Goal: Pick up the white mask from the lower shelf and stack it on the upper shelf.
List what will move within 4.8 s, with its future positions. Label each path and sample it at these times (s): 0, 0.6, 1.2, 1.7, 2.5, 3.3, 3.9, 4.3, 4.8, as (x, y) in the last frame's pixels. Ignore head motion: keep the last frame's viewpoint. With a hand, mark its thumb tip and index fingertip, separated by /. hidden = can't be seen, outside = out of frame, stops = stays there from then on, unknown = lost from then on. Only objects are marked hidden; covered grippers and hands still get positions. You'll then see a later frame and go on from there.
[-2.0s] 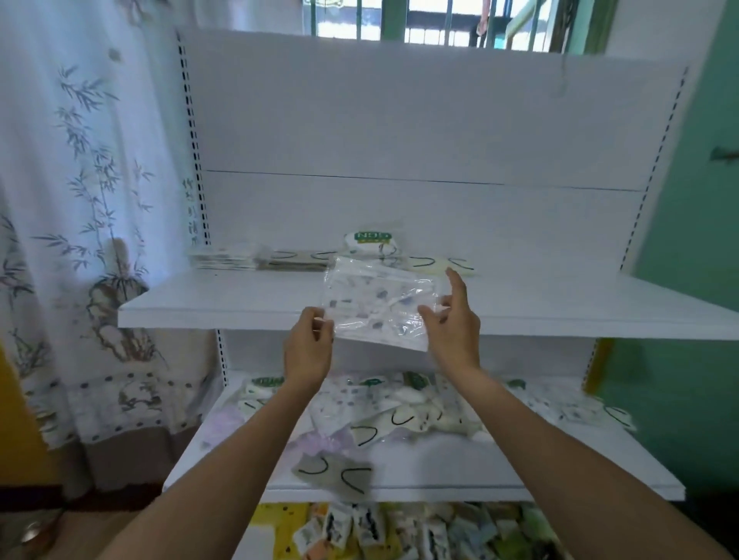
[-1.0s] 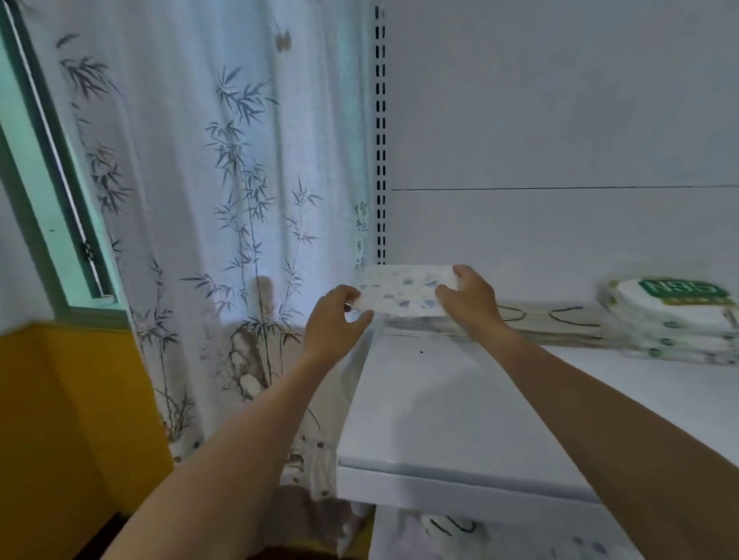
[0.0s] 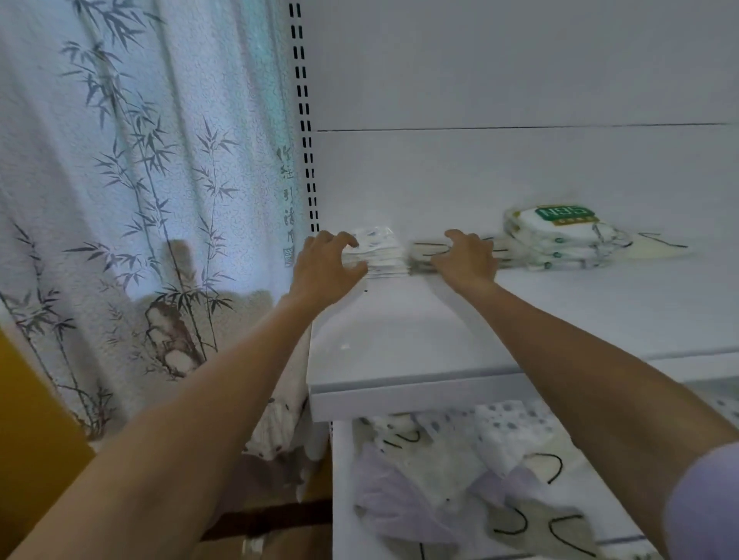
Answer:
white patterned mask pack: hidden hidden (652, 410) (652, 410) (652, 410) (641, 413) (658, 409) (695, 436) (694, 468)
left hand: (363, 260)/(353, 241) outside/(706, 328) outside outside (661, 421)/(634, 408) (643, 413)/(637, 427) (666, 413)/(648, 399) (678, 431)/(672, 426) (702, 495)/(683, 488)
right hand: (443, 253)/(450, 229) outside outside outside (716, 406)/(704, 391) (662, 392)/(665, 404) (681, 417)/(671, 399) (736, 438)/(722, 423) outside/(722, 444)

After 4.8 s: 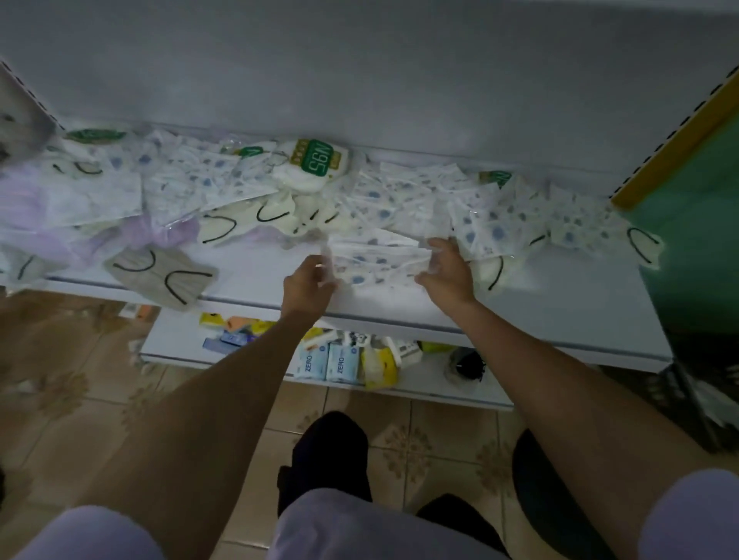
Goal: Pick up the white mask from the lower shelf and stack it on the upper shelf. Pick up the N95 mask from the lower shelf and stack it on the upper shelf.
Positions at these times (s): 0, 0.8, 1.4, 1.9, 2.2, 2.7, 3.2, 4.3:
white patterned mask pack: (376, 261) (102, 253) hidden hidden outside outside outside outside
left hand: (336, 280)/(327, 271) outside unknown
right hand: (418, 279)/(426, 245) (180, 194)/(142, 155) unknown

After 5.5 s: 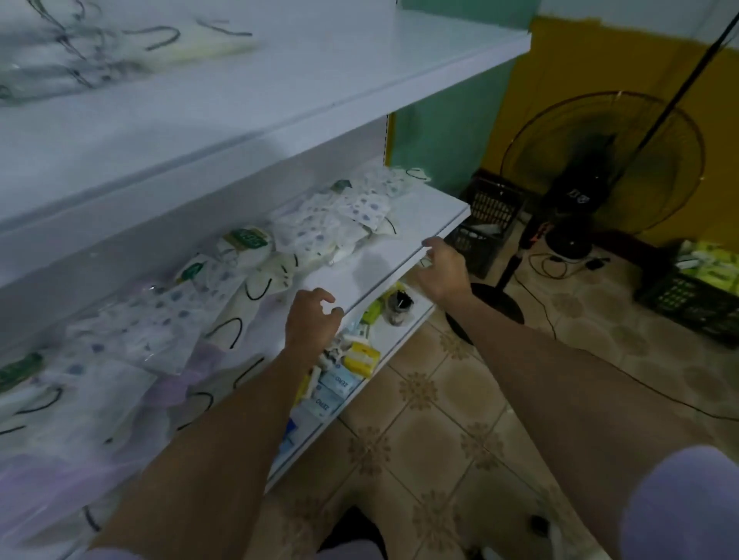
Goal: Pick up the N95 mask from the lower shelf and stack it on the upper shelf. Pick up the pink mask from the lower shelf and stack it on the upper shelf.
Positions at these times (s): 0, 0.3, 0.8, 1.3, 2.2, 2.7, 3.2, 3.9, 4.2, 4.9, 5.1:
N95 mask pack: (245, 244) (245, 244) (245, 244) (246, 248) (245, 257) (143, 325) outside outside outside outside outside
left hand: (335, 311)/(332, 308) (326, 291)/(322, 289) (287, 286)/(276, 284) (243, 263)/(226, 256) (238, 267)/(205, 268) (207, 344)/(125, 363) unknown
right hand: (414, 268)/(424, 241) (382, 244)/(386, 219) (351, 242)/(346, 226) (271, 264)/(260, 246) (266, 243)/(260, 222) (203, 308)/(140, 267) outside outside outside outside outside

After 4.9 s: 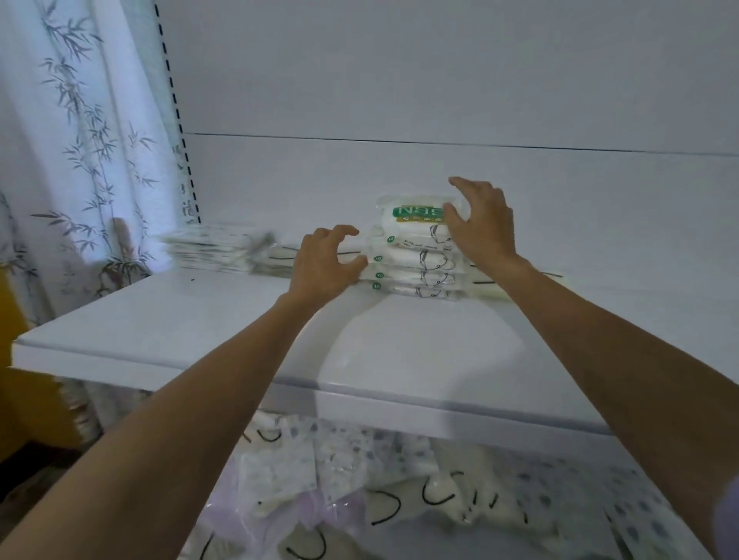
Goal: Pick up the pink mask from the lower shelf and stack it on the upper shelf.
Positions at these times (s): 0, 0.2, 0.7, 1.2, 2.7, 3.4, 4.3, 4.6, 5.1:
pink pleated mask pack: (217, 490) (217, 490) (217, 490) (217, 490) (228, 489) (215, 497) (217, 482) (273, 520) outside
left hand: (363, 256)/(356, 231) (321, 293)/(318, 268) (120, 551)/(129, 507) outside (195, 462)/(192, 451) (172, 498)/(169, 491) (155, 483)/(161, 473) (209, 512)/(216, 503) outside
right hand: (448, 202)/(452, 177) (433, 231)/(440, 200) (273, 447)/(281, 404) outside/(260, 528) (271, 497)/(290, 478) (250, 506)/(279, 478) (263, 488)/(297, 449) outside/(367, 499) outside

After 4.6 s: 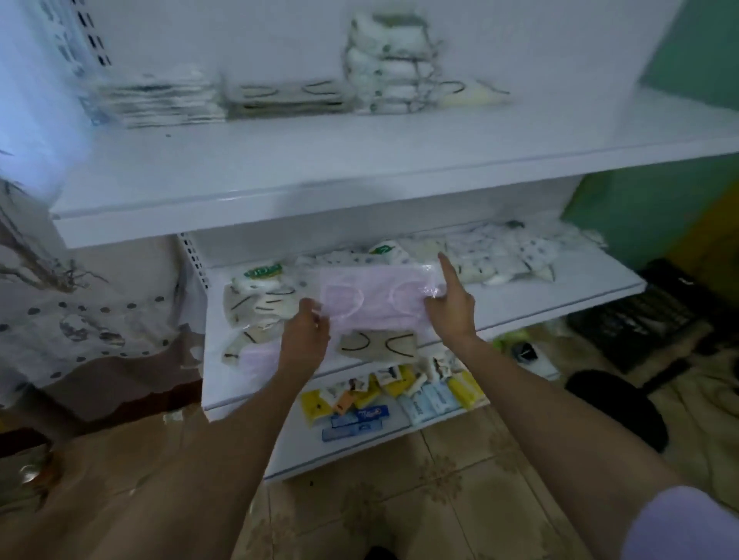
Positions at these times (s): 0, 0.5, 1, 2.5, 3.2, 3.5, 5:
pink pleated mask pack: (376, 296) (668, 248) outside (556, 86) stops
pink contoured mask pack: (261, 358) hidden hidden hidden hidden hidden (321, 337)
left hand: (322, 314)/(319, 310) (585, 249)/(573, 228) (677, 126)/(663, 114) (541, 90)/(531, 82) (584, 83)/(580, 73) (622, 88)/(626, 82) (315, 404)/(301, 398)
right hand: (434, 296)/(443, 252) outside outside (584, 85)/(578, 73) (631, 80)/(632, 61) (648, 99)/(644, 78) (346, 340)/(334, 327)

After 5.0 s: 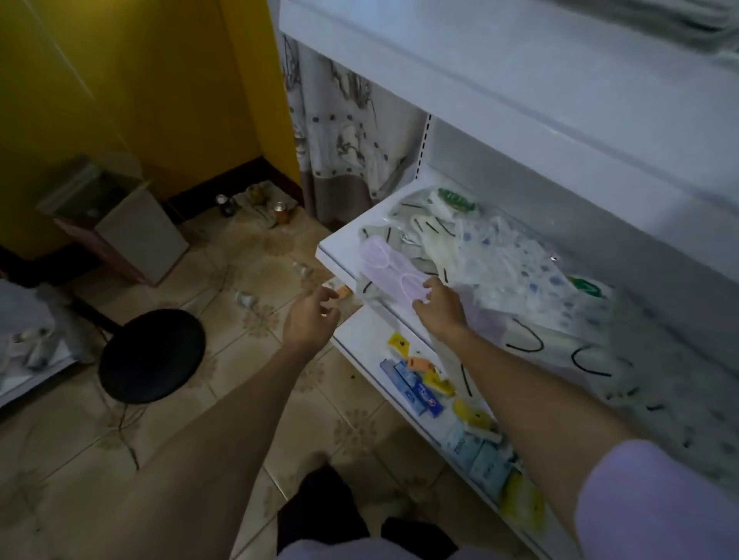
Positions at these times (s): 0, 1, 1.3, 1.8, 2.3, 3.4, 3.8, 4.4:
pink contoured mask pack: (393, 272) (386, 271) (387, 272) (385, 259) (515, 266) hidden hidden hidden
left hand: (333, 307)/(335, 294) (350, 263)/(348, 249) (346, 255)/(349, 255) (341, 243)/(351, 235) (461, 221)/(480, 222) unknown
right hand: (415, 301)/(425, 286) (414, 297)/(426, 289) (413, 292)/(407, 292) (420, 275)/(426, 266) (567, 306)/(572, 289) unknown

